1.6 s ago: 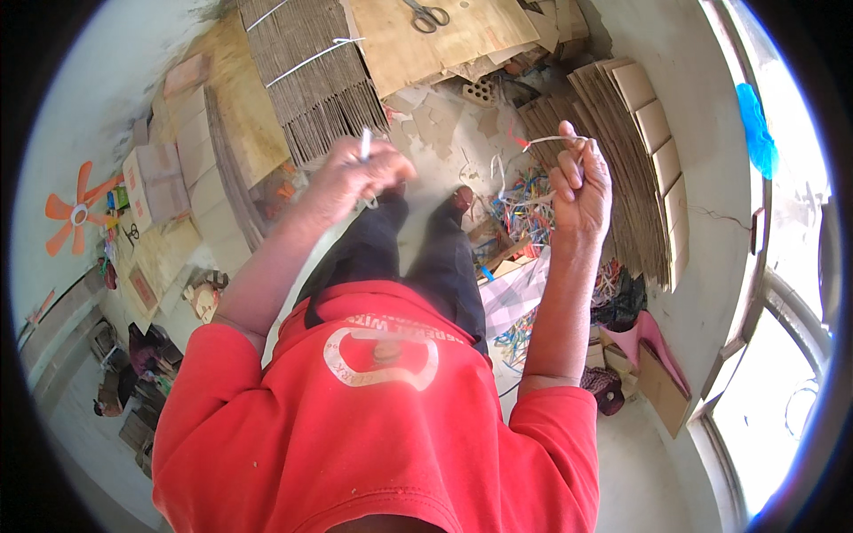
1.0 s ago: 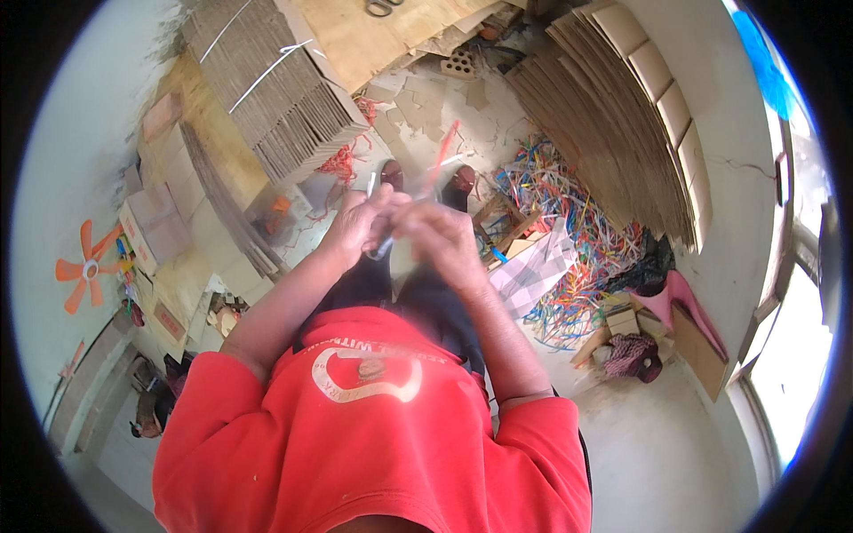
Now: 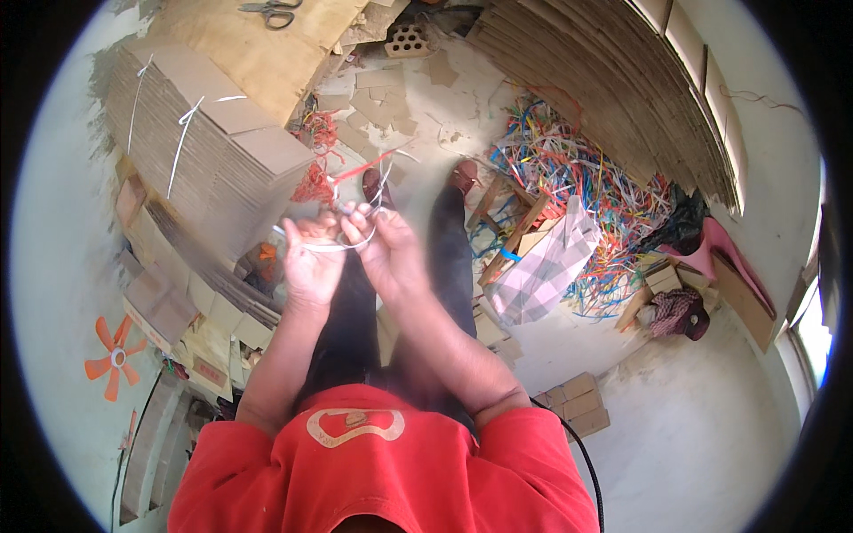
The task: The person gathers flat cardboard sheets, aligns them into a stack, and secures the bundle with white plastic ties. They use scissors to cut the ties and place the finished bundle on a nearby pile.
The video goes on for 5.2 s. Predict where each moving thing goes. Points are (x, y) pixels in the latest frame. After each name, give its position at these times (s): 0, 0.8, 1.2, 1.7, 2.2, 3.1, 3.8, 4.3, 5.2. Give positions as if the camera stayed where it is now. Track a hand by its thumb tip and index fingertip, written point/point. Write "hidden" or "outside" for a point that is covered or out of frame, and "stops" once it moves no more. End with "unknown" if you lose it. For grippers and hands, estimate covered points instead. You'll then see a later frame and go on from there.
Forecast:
white and red knotted plastic ties: (373, 213) (420, 178) (404, 167) (414, 165) (383, 150) (101, 379) (146, 444) (141, 418) (143, 331)
red plastic tie: hidden hidden (536, 144) (556, 154) (611, 166) (290, 525) outside outside (278, 476)
left hand: (284, 219)/(309, 229) (345, 195)/(356, 211) (384, 214)/(394, 221) (383, 213)/(395, 224) (339, 169)/(384, 166) (224, 492)/(235, 425) (89, 396)/(105, 382) (94, 371)/(105, 350) (232, 362)/(260, 340)
right hand: (381, 213)/(381, 216) (522, 156)/(523, 155) (534, 142)/(535, 129) (557, 152)/(559, 147) (622, 168)/(622, 169) (130, 503)/(126, 487) unknown

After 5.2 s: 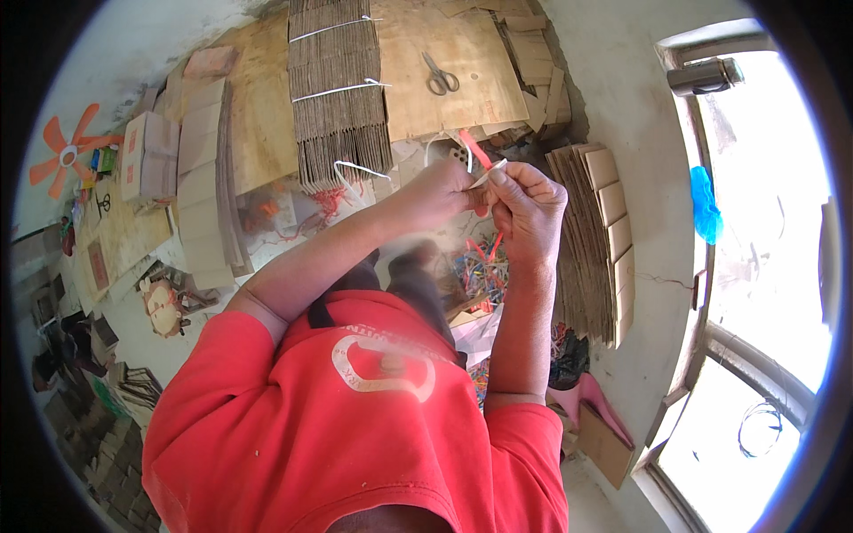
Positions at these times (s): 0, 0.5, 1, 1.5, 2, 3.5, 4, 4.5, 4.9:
white and red knotted plastic ties: (433, 153) (374, 167) (362, 167) (362, 166) (357, 169) (379, 169) (432, 144) (444, 159) (424, 126)
red plastic tie: (497, 243) (501, 239) (500, 208) (491, 194) (485, 191) (506, 206) (455, 232) (489, 218) (474, 173)
left hand: (489, 202)/(481, 209) (481, 168)/(481, 161) (479, 148)/(477, 139) (474, 145)/(472, 138) (470, 149)/(466, 152) (473, 165)/(466, 172) (471, 149)/(474, 158) (453, 154)/(465, 156) (455, 167)/(464, 163)
right hand: (496, 174)/(490, 174) (515, 171)/(505, 174) (501, 174)/(494, 177) (492, 181)/(482, 177) (506, 202)/(502, 186) (515, 168)/(513, 170) (484, 166)/(478, 183) (468, 157)/(490, 184) (471, 162)/(493, 183)

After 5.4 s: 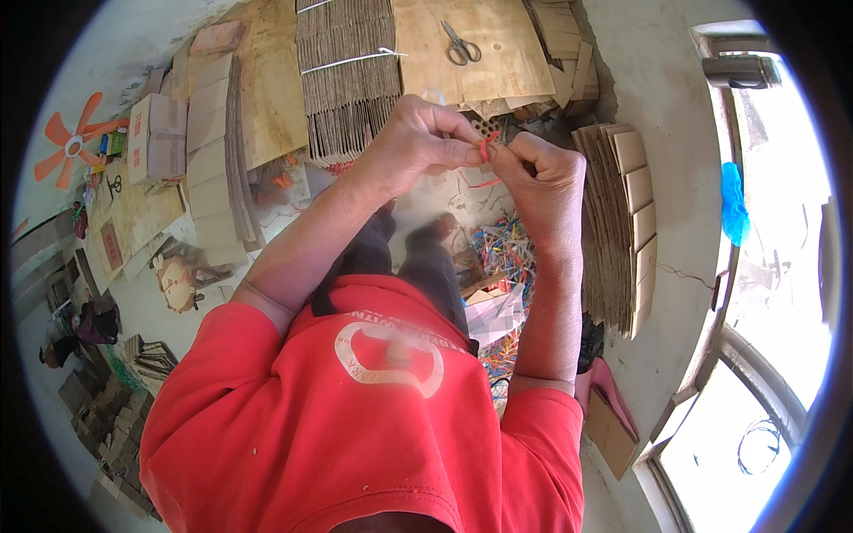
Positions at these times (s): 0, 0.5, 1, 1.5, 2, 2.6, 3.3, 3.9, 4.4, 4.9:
white and red knotted plastic ties: (437, 101) (402, 122) (361, 173) (299, 322) (234, 338) (236, 276) (341, 348) (486, 495) (427, 481) (359, 382)
red plastic tie: (493, 177) (469, 179) (425, 231) (356, 295) (295, 277) (270, 253) (346, 290) (469, 467) (416, 445) (342, 370)
left hand: (479, 159)/(480, 150) (412, 154)/(420, 154) (380, 249)/(385, 248) (296, 331)/(297, 337) (272, 310)/(238, 295) (271, 270)/(250, 249) (345, 374)/(339, 366) (479, 530)/(484, 523) (411, 465)/(407, 462) (346, 372)/(352, 370)
right hand: (494, 148)/(516, 173) (489, 179)/(509, 207) (444, 191)/(455, 216) (402, 273)/(411, 273) (297, 278)/(299, 272) (266, 248)/(269, 245) (303, 183)/(311, 183) (265, 315)/(268, 313) (264, 315)/(267, 305) (279, 315)/(280, 299)

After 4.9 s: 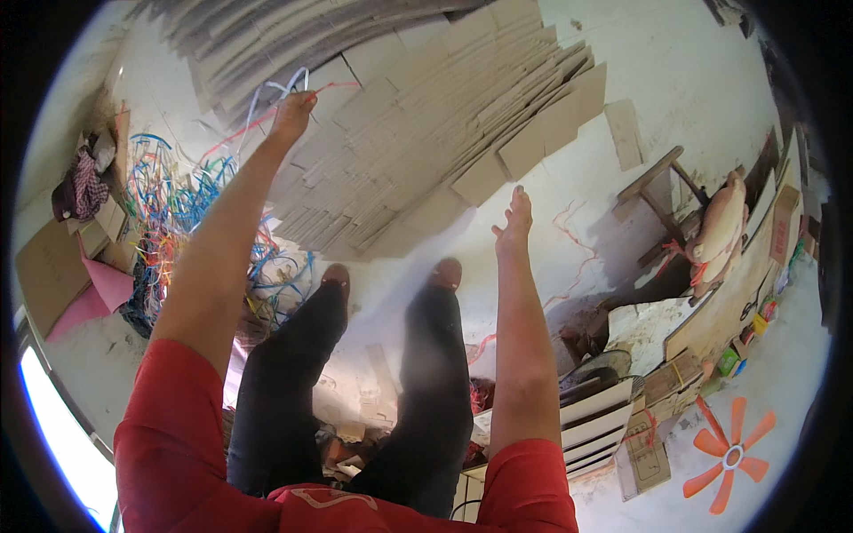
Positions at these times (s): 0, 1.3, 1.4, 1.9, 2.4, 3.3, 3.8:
white and red knotted plastic ties: (273, 96) (441, 179) (472, 215) (535, 513) (592, 492) hidden (501, 530)
red plastic tie: (327, 88) (493, 278) (526, 350) outside (535, 521) hidden (486, 523)
stack of flat cardboard sheets: (433, 140) (503, 182) (540, 183) (548, 430) (577, 450) (600, 411) (600, 411)
left hand: (315, 97)/(306, 106) (479, 262)/(501, 228) (499, 302)/(533, 265) outside (548, 514)/(561, 510) unknown
right hand: (516, 184)/(519, 190) (561, 248)/(542, 225) (573, 273)/(557, 243) (498, 462)/(513, 445) (539, 486)/(553, 468) (536, 493)/(536, 483) (412, 507)/(411, 497)

